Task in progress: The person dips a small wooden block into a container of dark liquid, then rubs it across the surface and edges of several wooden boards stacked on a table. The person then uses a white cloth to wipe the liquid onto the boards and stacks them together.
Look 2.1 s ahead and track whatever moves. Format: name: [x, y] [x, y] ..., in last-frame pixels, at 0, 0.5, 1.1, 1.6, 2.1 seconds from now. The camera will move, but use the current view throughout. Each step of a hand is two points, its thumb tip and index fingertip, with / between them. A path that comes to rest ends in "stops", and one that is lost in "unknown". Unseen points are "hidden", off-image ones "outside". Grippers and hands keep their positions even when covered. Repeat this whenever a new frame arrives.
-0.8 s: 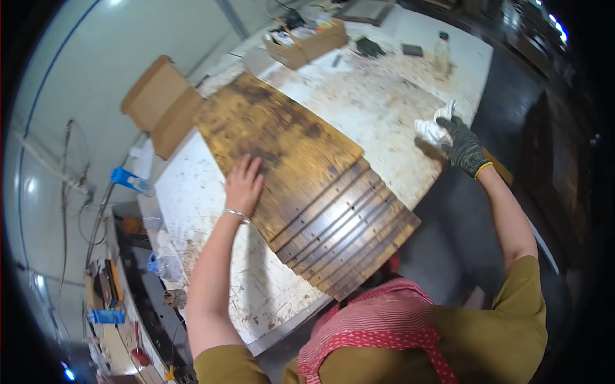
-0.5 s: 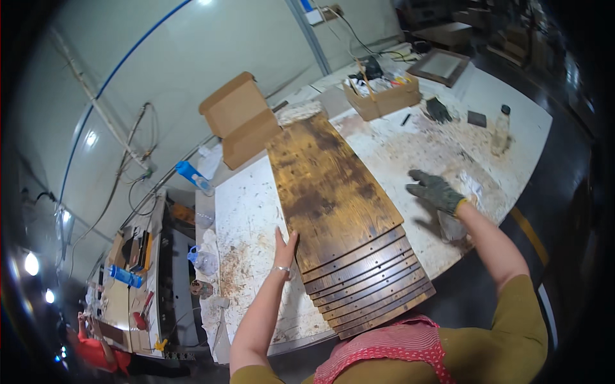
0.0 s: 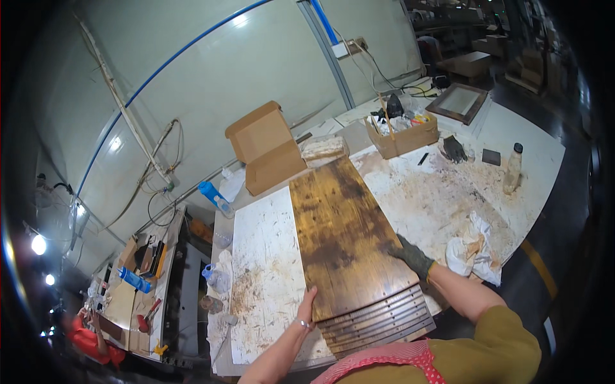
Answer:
stack of wooden boards: [352, 248] [350, 257] [381, 249] [362, 248] [364, 255]
left hand: [314, 287]/[322, 286] [326, 324]/[321, 314] [285, 208]/[286, 204] [307, 192]/[313, 192] [308, 197]/[314, 195]
right hand: [388, 250]/[387, 238] [408, 283]/[415, 262] [469, 301]/[477, 297] [452, 323]/[446, 321] [457, 326]/[450, 320]

